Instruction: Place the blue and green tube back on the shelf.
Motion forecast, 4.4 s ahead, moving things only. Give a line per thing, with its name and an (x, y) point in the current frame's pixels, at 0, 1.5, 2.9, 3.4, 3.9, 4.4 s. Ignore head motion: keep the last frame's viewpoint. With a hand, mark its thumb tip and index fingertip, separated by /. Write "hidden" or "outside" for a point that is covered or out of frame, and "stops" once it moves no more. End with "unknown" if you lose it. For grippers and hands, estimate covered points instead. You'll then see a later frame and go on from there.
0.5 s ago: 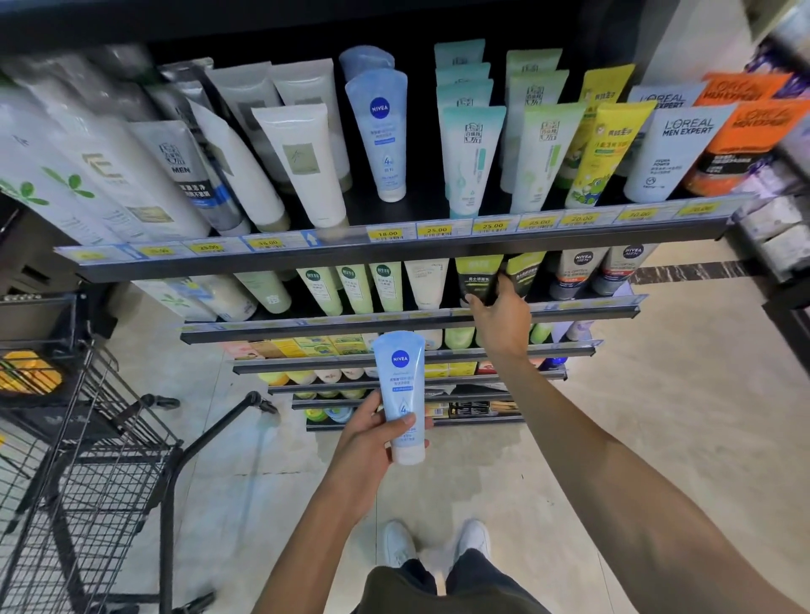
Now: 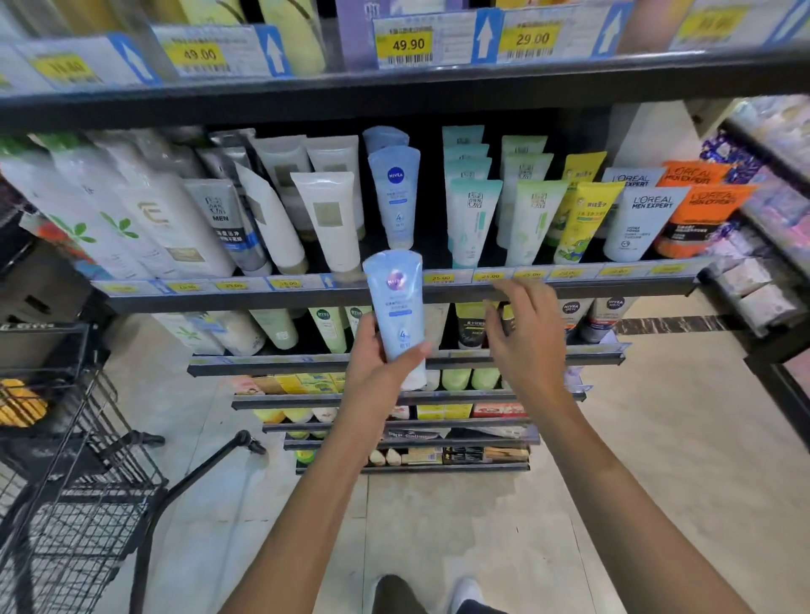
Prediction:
light blue Nivea tube: (399, 310) (399, 216) (394, 217) (400, 216) stops
left hand: (431, 345)/(404, 315) (418, 251)/(383, 228) (290, 257)/(268, 249) (288, 256)/(269, 251) (295, 249)/(270, 248) (297, 252)/(270, 254)
right hand: (491, 303)/(500, 284) (479, 291)/(485, 265) (385, 249)/(426, 219) (381, 239)/(413, 220) (376, 243)/(413, 229) (380, 244)/(413, 228)

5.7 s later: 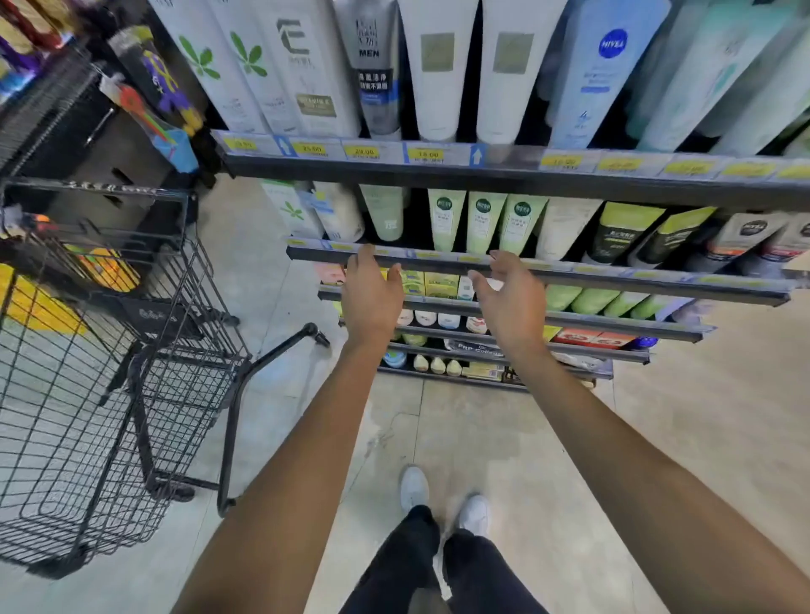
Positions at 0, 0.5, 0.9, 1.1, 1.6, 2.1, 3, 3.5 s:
light green tube with round logo: (444, 218) (444, 218) (402, 221) (412, 217) (423, 216) (436, 215) stops
left hand: (393, 263)/(371, 247) (389, 237)/(362, 220) (399, 224)/(369, 216) (397, 225)/(372, 218) (396, 231)/(371, 223) (460, 259)/(443, 238) (484, 244)/(469, 233) (482, 242)/(463, 232)
right hand: (472, 269)/(492, 254) (433, 244)/(466, 227) (430, 232)/(458, 225) (429, 229)/(456, 224) (425, 231)/(454, 226) (511, 249)/(539, 240) (501, 237)/(526, 234) (502, 238)/(526, 236)

